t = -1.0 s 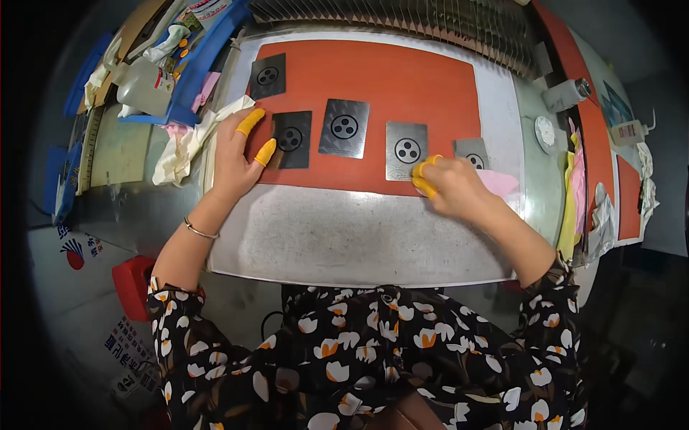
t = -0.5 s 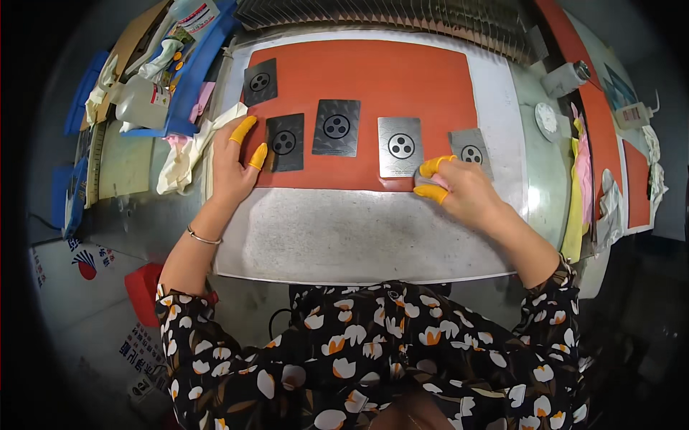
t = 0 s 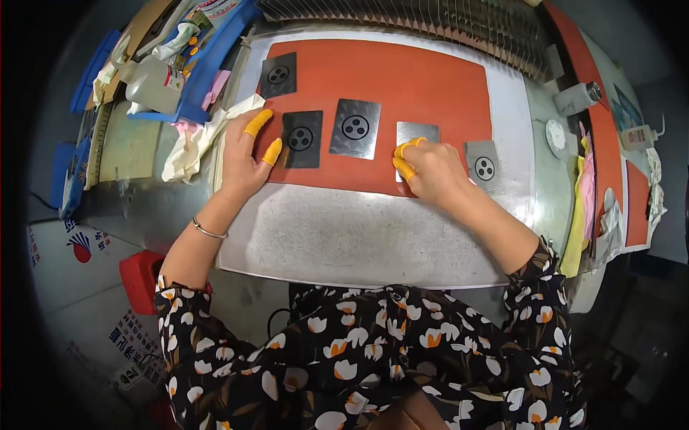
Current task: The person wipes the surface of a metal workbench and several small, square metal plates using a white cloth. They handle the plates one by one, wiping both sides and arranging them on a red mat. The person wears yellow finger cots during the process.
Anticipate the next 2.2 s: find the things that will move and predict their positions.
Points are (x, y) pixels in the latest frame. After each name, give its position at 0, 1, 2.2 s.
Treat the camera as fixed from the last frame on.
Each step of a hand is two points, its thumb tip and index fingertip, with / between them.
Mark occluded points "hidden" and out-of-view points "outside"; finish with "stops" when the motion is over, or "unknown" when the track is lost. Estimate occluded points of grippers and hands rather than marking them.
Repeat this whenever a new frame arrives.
pale pink wiping cloth: (456, 191) (481, 197) (482, 198)
left hand: (276, 143)/(269, 116) (380, 178)/(382, 111) (347, 182)/(349, 117)
right hand: (402, 172)/(408, 164) (470, 192)/(474, 183) (423, 135)/(424, 130)

